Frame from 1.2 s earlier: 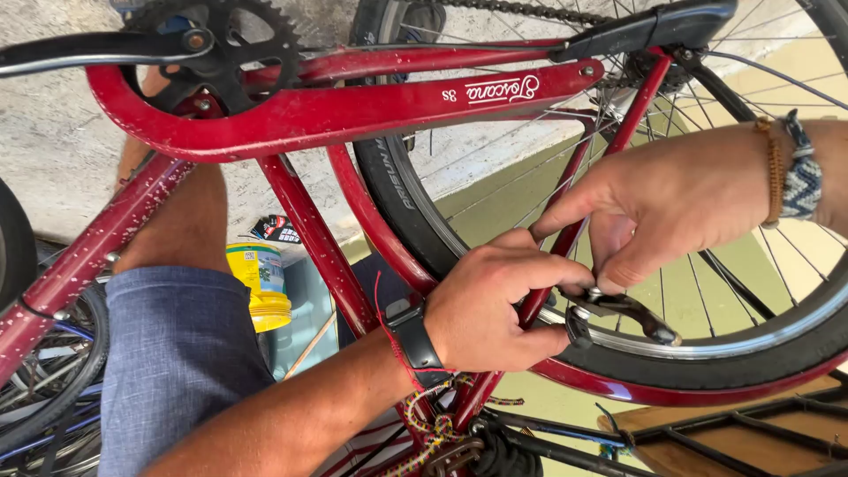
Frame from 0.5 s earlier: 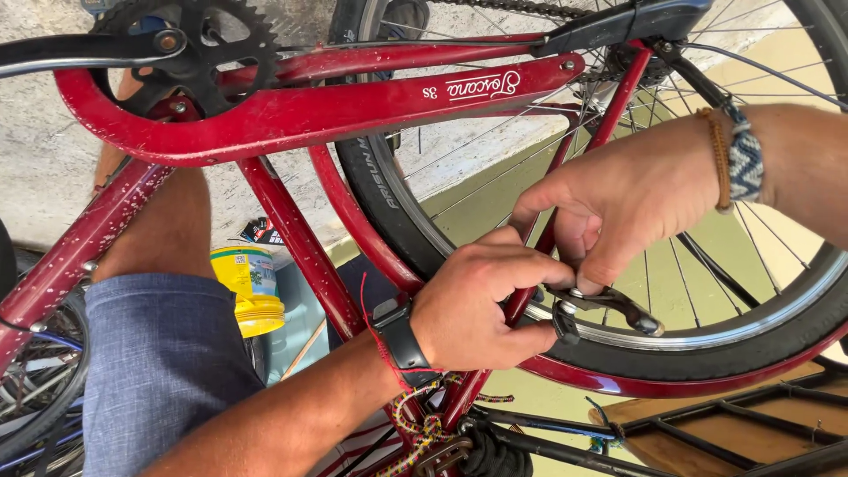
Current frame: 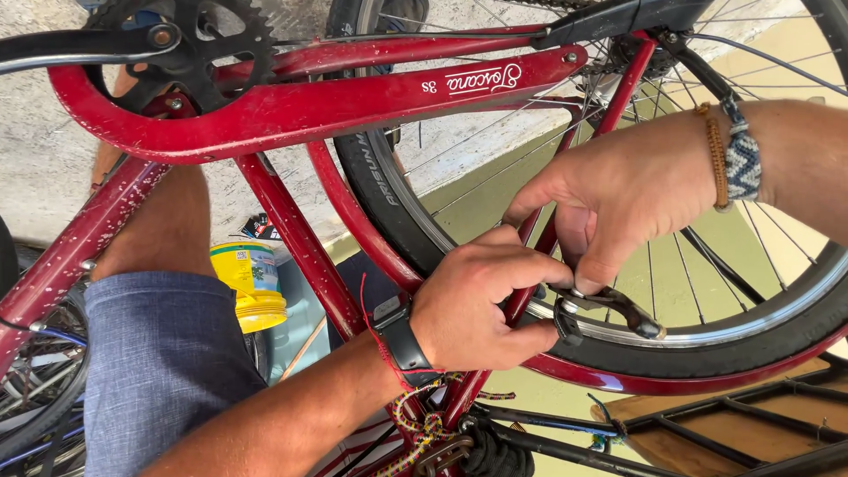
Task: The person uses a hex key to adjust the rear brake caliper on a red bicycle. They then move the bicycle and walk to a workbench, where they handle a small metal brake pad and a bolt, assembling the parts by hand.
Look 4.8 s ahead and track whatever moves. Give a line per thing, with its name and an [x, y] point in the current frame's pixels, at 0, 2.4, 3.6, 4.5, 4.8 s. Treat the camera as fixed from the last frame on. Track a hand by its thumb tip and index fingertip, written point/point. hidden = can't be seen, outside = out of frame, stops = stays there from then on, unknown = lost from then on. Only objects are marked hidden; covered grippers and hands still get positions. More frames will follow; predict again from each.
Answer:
black brake arm: [617, 303] [608, 280] [626, 272] [619, 265] [616, 267]
black brake pad: [566, 322] [568, 307] [569, 302] [564, 297] [562, 298]
left hand: [548, 325]/[570, 284] [569, 316]/[585, 270] [554, 311]/[577, 260] [550, 303]/[568, 263] [548, 303]/[563, 268]
right hand: [589, 294]/[512, 234] outside/[828, 307] [601, 260]/[579, 264] [594, 248]/[548, 224] [592, 253]/[567, 250]

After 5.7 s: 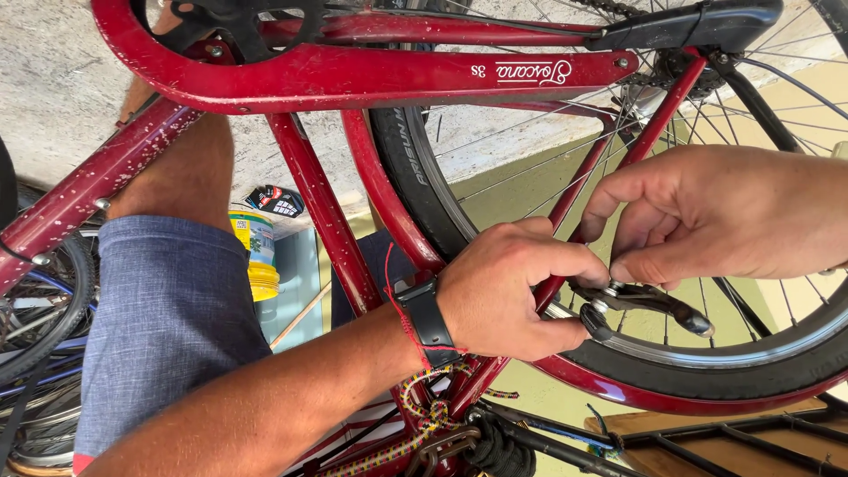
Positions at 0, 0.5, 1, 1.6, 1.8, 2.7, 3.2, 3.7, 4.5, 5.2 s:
right hand: [618, 280]/[587, 262] [627, 281]/[589, 244] [634, 283]/[609, 259] [632, 284]/[613, 272] [634, 282]/[612, 270] [629, 286]/[628, 274] [629, 281]/[612, 269] [632, 282]/[598, 254] [628, 282]/[591, 251] [625, 275]/[583, 243]

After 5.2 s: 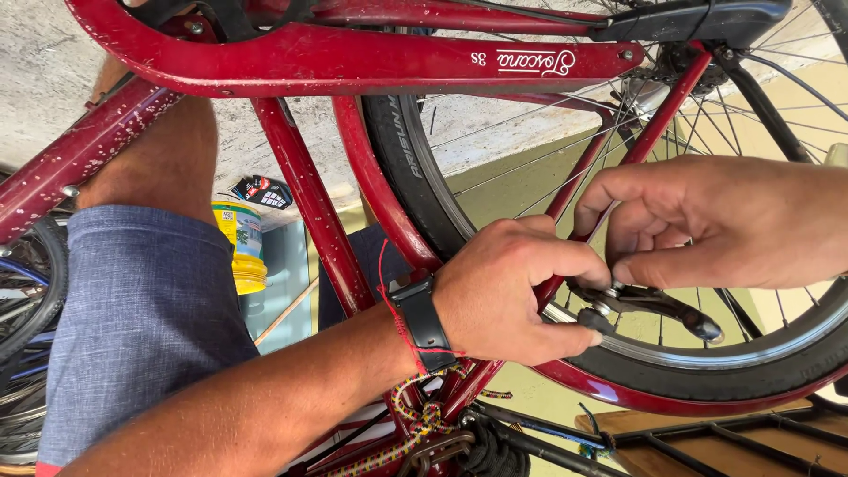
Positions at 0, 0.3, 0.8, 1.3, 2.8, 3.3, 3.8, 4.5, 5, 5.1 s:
metal hex key: hidden hidden hidden hidden [711, 238] [648, 237] [632, 231] [641, 221] [653, 231] [653, 228]
black brake arm: [661, 303] [663, 300] [660, 297] [666, 298] [655, 290] [658, 283] stops
black brake pad: [595, 322] [589, 317] hidden hidden [614, 329] [608, 322] [602, 314] [590, 311] [579, 305] [578, 306]
small silver nut: [617, 284] [614, 282] [613, 279] [612, 278] [624, 269] [622, 260] [615, 259] [610, 263] stops
left hand: [589, 333]/[601, 290] [587, 324]/[579, 300] [578, 309]/[577, 321] [594, 309]/[581, 332] [577, 303]/[583, 314] [580, 298]/[578, 310] [570, 300]/[572, 309] [571, 302]/[580, 301] [579, 306]/[579, 294] [587, 301]/[580, 309]
right hand: [623, 275]/[581, 241] [625, 276]/[574, 250] [622, 278]/[604, 263] [607, 268]/[593, 233] [731, 216]/[701, 192] [678, 216]/[650, 208] [654, 205]/[632, 205] [699, 198]/[643, 176] [684, 184]/[640, 179] [661, 175]/[625, 177]

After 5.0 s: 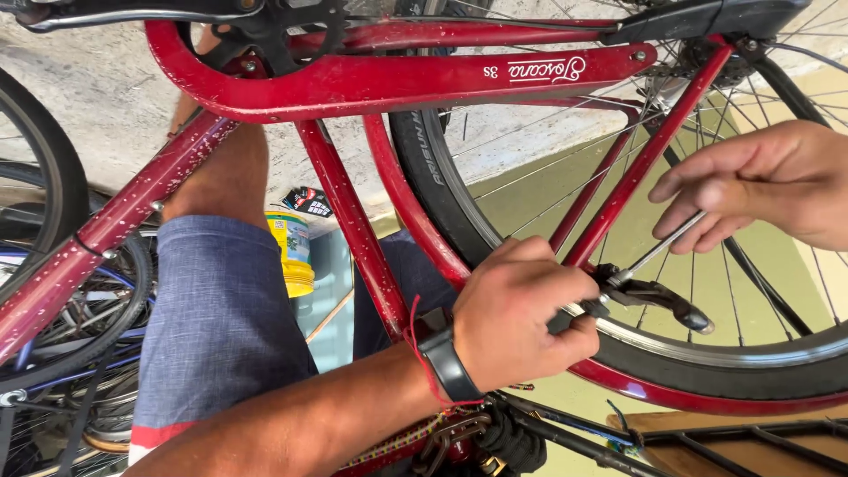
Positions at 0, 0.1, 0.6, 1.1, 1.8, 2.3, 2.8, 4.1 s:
metal hex key: [666, 242] [665, 240] [640, 240] [643, 237] [641, 231] [649, 240] [660, 237] [644, 244]
black brake arm: [657, 294] [657, 295] [652, 298] [652, 297] [660, 288] [659, 293] [664, 290] [633, 315]
black brake pad: [583, 311] [582, 312] [578, 318] hidden hidden hidden hidden [603, 332]
left hand: [584, 312]/[583, 302] [591, 308]/[584, 315] [585, 319]/[583, 307] [584, 302]/[599, 315] [601, 310]/[620, 307] [585, 299]/[595, 306] [592, 301]/[612, 298] [587, 329]/[575, 318]
right hand: [693, 198]/[652, 194] [669, 190]/[637, 192] [678, 208]/[640, 209] [687, 228]/[648, 200] [683, 203]/[629, 189] [664, 215]/[666, 225] [666, 198]/[642, 203] [658, 211]/[636, 215]

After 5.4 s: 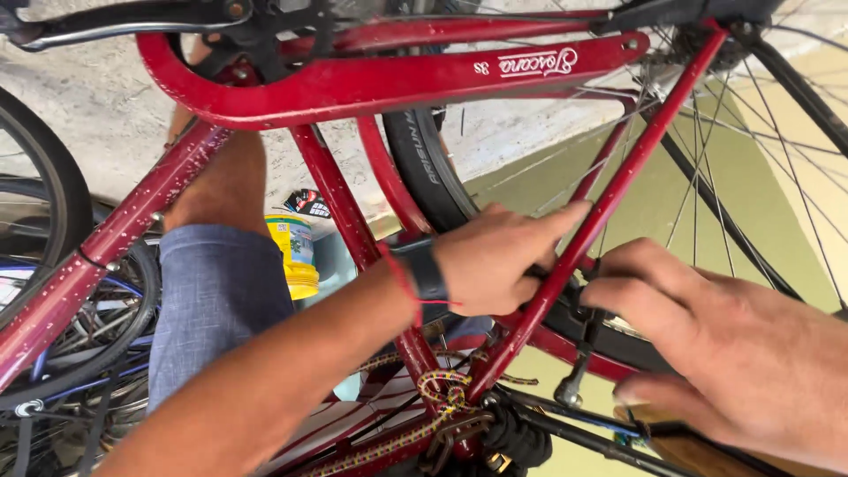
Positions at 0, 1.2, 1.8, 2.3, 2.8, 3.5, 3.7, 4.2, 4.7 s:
metal hex key: hidden hidden hidden [677, 182] [720, 175] [649, 225] [637, 220] [654, 219] [678, 221]
black brake arm: [583, 348] [583, 348] [583, 348] [583, 348] [583, 348] [657, 284] [661, 279] [659, 293] [673, 288]
black brake pad: hidden hidden hidden [591, 287] [591, 287] [612, 303] [608, 298] [620, 306] [632, 314]
small silver nut: hidden [602, 276] [602, 276] [602, 276] hidden hidden hidden [623, 262] [638, 263]
left hand: [544, 286]/[592, 195] [541, 268]/[588, 219] [544, 270]/[572, 236] [553, 274]/[598, 160] [655, 202]/[641, 193] [619, 308]/[589, 307] [627, 300]/[589, 297] [592, 305]/[590, 314] [617, 303]/[592, 306]
right hand: [616, 400]/[594, 301] [639, 287]/[598, 281] [669, 300]/[583, 302] [633, 221]/[629, 207] [701, 149]/[675, 151] [618, 251]/[651, 268] [620, 250]/[638, 259] [673, 206]/[655, 209] [687, 205]/[660, 189]

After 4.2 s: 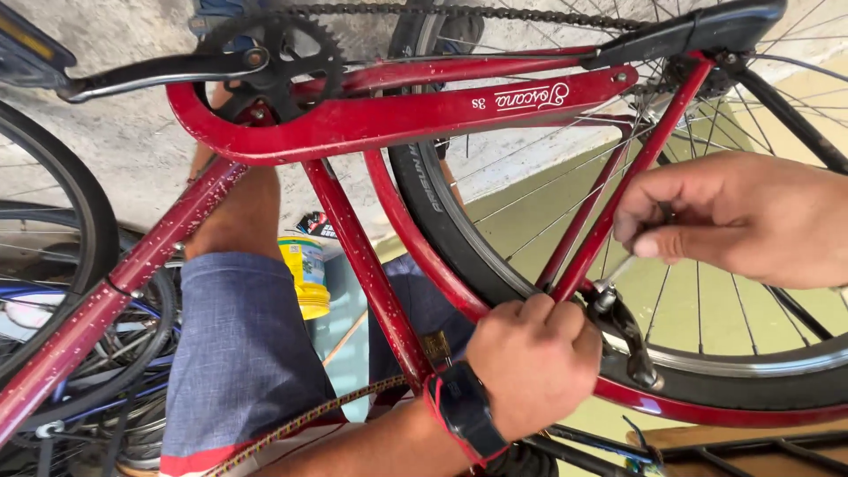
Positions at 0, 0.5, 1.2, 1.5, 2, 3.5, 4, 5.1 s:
metal hex key: [628, 261] [650, 263] [641, 243] [654, 255] [648, 280] [667, 195] [678, 209] [625, 291]
black brake arm: [629, 334] [644, 329] [642, 316] [645, 322] [642, 332] [655, 328] stops
black brake pad: [599, 344] [612, 352] [600, 334] [606, 340] [605, 339] [611, 347] [610, 360] hidden
small silver nut: [606, 299] [619, 301] [616, 293] [621, 296] [622, 303] hidden hidden [617, 305]
left hand: [571, 344]/[568, 352] [594, 342]/[571, 345] [607, 327]/[571, 333] [611, 327]/[577, 334] [607, 329]/[573, 334] [610, 321]/[573, 342] [610, 336]/[572, 344] [610, 324]/[571, 339]
right hand: [644, 250]/[629, 251] [656, 249]/[632, 233] [712, 220]/[656, 207] [687, 240]/[654, 211] [732, 277]/[652, 266] [664, 273]/[624, 299] [616, 292]/[614, 289] [634, 293]/[591, 289]

